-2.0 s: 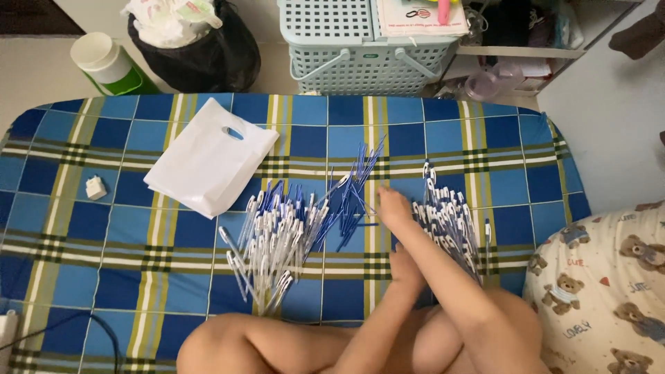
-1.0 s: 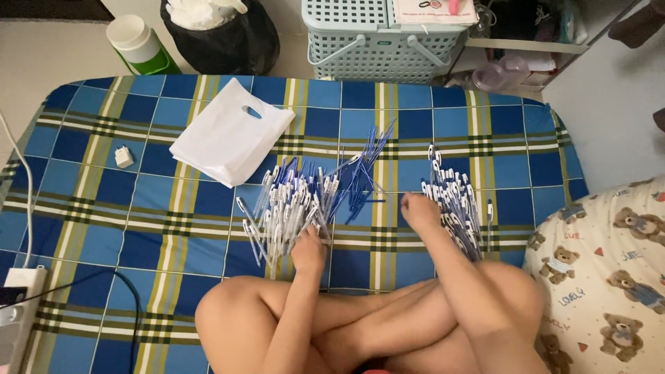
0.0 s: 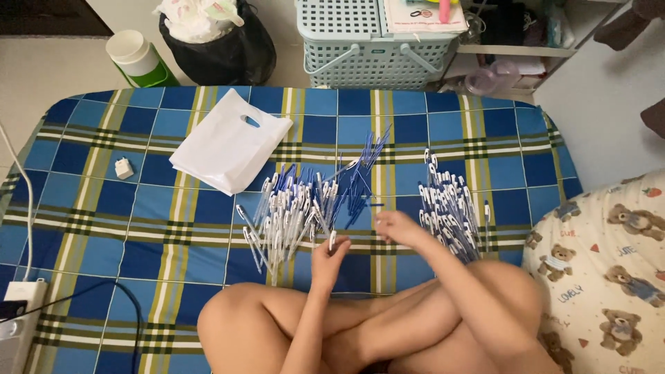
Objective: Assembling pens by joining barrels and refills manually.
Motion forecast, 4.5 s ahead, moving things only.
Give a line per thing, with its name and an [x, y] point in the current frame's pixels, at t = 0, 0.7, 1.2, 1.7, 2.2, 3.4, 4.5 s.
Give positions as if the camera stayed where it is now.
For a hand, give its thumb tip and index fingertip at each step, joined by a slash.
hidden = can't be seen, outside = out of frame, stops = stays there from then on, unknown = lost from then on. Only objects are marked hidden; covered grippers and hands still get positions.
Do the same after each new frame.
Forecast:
clear pen barrel with white clip: [331, 244] [339, 250] [338, 249] [339, 248] [354, 246] stops
thin blue pen refill: [374, 211] [366, 229] [366, 227] [361, 227] [372, 221] hidden hidden
blue pen plunger: [375, 205] [375, 205] [375, 205] [375, 205] [375, 205] [375, 208] [363, 232]
left hand: [350, 242]/[348, 237] [359, 251]/[357, 248] [358, 251]/[356, 248] [357, 249]/[355, 247] [354, 245]/[360, 243] [357, 246]/[359, 241] [355, 247]/[354, 240]
right hand: [375, 228]/[374, 219] [362, 231]/[364, 231] [363, 231]/[363, 231] [355, 240]/[358, 240] [368, 223]/[372, 218] [381, 215]/[380, 206] [369, 225]/[364, 223]

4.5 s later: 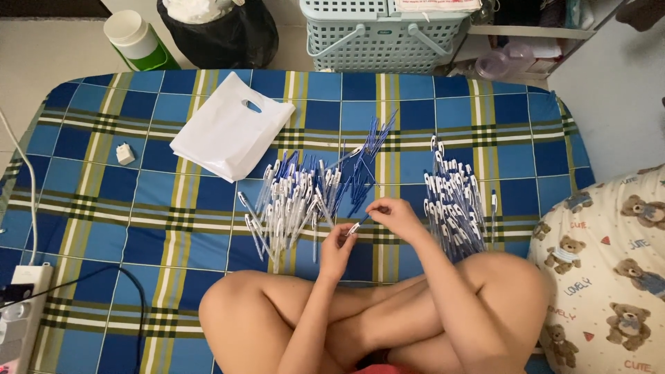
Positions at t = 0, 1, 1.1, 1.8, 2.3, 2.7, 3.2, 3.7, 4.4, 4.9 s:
clear pen barrel with white clip: hidden hidden hidden [320, 206] [317, 204] [320, 209] [327, 212] [338, 216] [351, 226] [352, 225]
thin blue pen refill: hidden hidden hidden hidden hidden [369, 170] [366, 171] [357, 212] [374, 209] [375, 208]
left hand: [356, 233]/[355, 226] [357, 235]/[357, 228] [359, 232]/[356, 226] [333, 220]/[323, 218] [325, 224]/[316, 212] [321, 223]/[320, 214] [333, 223]/[339, 220] [359, 226]/[360, 225] [367, 242]/[366, 240] [371, 240]/[368, 240]
right hand: [370, 212]/[366, 209] [357, 227]/[353, 216] [362, 218]/[358, 207] [389, 177]/[387, 175] [374, 173]/[376, 172] [370, 175]/[373, 177] [364, 175]/[369, 179] [357, 224]/[358, 222] [371, 211]/[370, 212] [372, 212]/[369, 212]

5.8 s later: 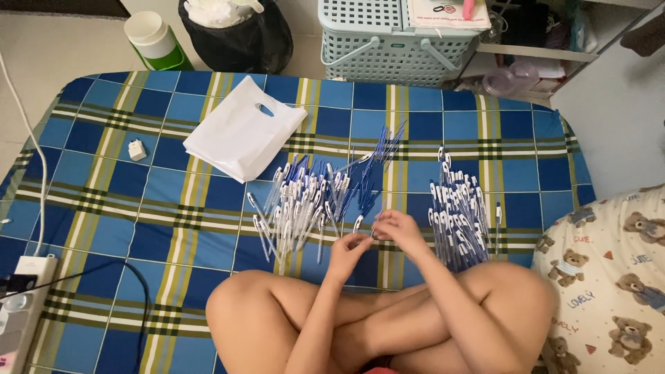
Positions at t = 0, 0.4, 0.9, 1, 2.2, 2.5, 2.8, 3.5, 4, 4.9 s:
thin blue pen refill: [378, 220] [392, 204] [381, 214] hidden hidden hidden hidden hidden hidden hidden
left hand: [375, 237]/[372, 237] [374, 240]/[377, 250] [370, 238]/[373, 243] [363, 233]/[362, 229] [349, 234]/[352, 230] [351, 234]/[355, 230] [351, 235]/[356, 230] [354, 236]/[359, 231] [357, 239]/[362, 234] [360, 240]/[364, 235]
right hand: [374, 223]/[375, 217] [383, 210]/[407, 188] [375, 216]/[380, 204] [368, 218]/[365, 220] [372, 221]/[370, 218] [378, 222]/[373, 218] [379, 220]/[374, 216] [381, 217]/[377, 220] [375, 225]/[377, 225] [369, 219]/[370, 229]

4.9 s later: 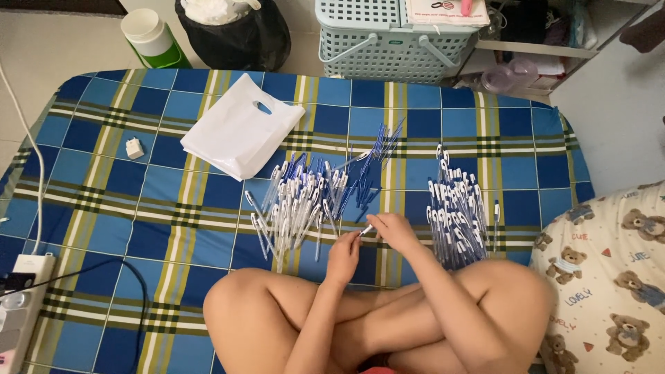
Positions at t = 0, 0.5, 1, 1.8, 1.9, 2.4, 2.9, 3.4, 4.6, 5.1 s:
clear pen barrel with white clip: [364, 233] [404, 202] hidden hidden hidden hidden hidden hidden hidden hidden
clear pen barrel with white clip: hidden hidden [326, 213] [343, 213] [343, 213] [350, 221] stops
thin blue pen refill: hidden hidden hidden [366, 167] [366, 169] [370, 195] [370, 198] [361, 209] hidden hidden
left hand: [358, 236]/[362, 231] [344, 230]/[341, 224] [330, 226]/[319, 213] [340, 221]/[342, 216] [340, 221]/[341, 216] [346, 230]/[347, 225] [349, 233]/[350, 228] [346, 230]/[346, 224] stops
right hand: [368, 215]/[368, 226] [414, 182]/[413, 170] [415, 184]/[422, 178] [361, 163]/[367, 165] [361, 170]/[372, 175] [371, 187]/[374, 194] [368, 193]/[369, 197] [365, 213]/[359, 212] [366, 197]/[368, 197] [371, 193]/[367, 192]

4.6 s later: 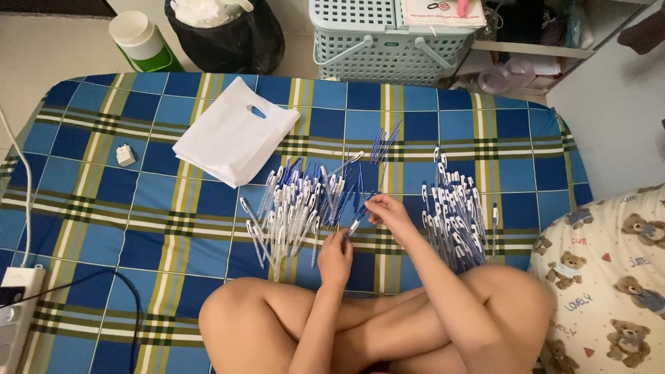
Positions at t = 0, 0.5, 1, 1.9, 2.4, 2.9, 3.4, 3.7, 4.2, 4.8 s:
clear pen barrel with white clip: [351, 232] [352, 231] [352, 230] [351, 229] [352, 231] [397, 203] hidden hidden hidden hidden
clear pen barrel with white clip: hidden hidden hidden hidden hidden hidden hidden [334, 200] [333, 202] [342, 211]
left hand: [346, 240]/[348, 232] [345, 238]/[347, 231] [346, 238]/[348, 230] [344, 237]/[346, 229] [345, 236]/[347, 229] [346, 235]/[342, 225] [334, 221]/[331, 215] [325, 218]/[324, 210] [329, 222]/[331, 218] [332, 229]/[334, 224]
right hand: [366, 203]/[368, 202] [371, 199]/[366, 198] [362, 220]/[364, 218] [364, 207]/[364, 212] [357, 219]/[356, 221] [391, 197]/[390, 185] [397, 199]/[396, 190] [367, 182]/[365, 179] [356, 186]/[365, 178] [362, 172]/[376, 148]

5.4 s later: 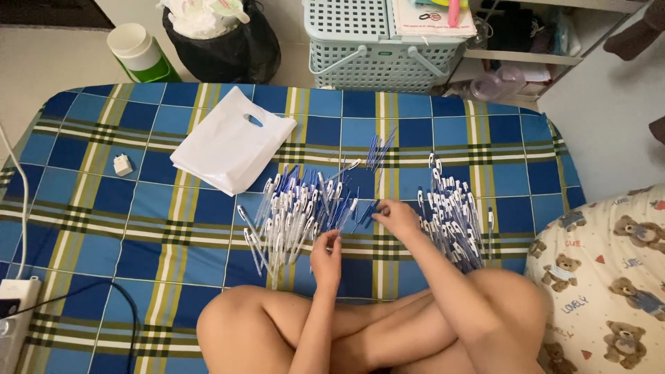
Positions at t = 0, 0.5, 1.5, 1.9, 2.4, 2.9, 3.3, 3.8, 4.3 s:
clear pen barrel with white clip: [346, 218] [351, 220] [356, 225] [356, 224] [359, 224] [383, 204] [421, 205] hidden hidden
clear pen barrel with white clip: hidden hidden hidden hidden hidden hidden hidden [313, 236] [328, 237]
blue pen plunger: [374, 210] [374, 199] [373, 210] [373, 207] [374, 205] [395, 187] [419, 192] hidden hidden
left hand: [336, 238]/[337, 232] [338, 238]/[340, 233] [340, 239]/[342, 234] [342, 239]/[345, 233] [344, 238]/[346, 234] [350, 238]/[345, 230] [327, 233]/[327, 228] [315, 251]/[312, 246] [326, 248]/[324, 244]
right hand: [372, 216]/[376, 211] [382, 191]/[382, 183] [369, 206]/[370, 206] [370, 203]/[370, 204] [373, 203]/[372, 204] [387, 192]/[392, 185] [408, 198]/[417, 189] [344, 198]/[350, 204] [352, 198]/[352, 201]

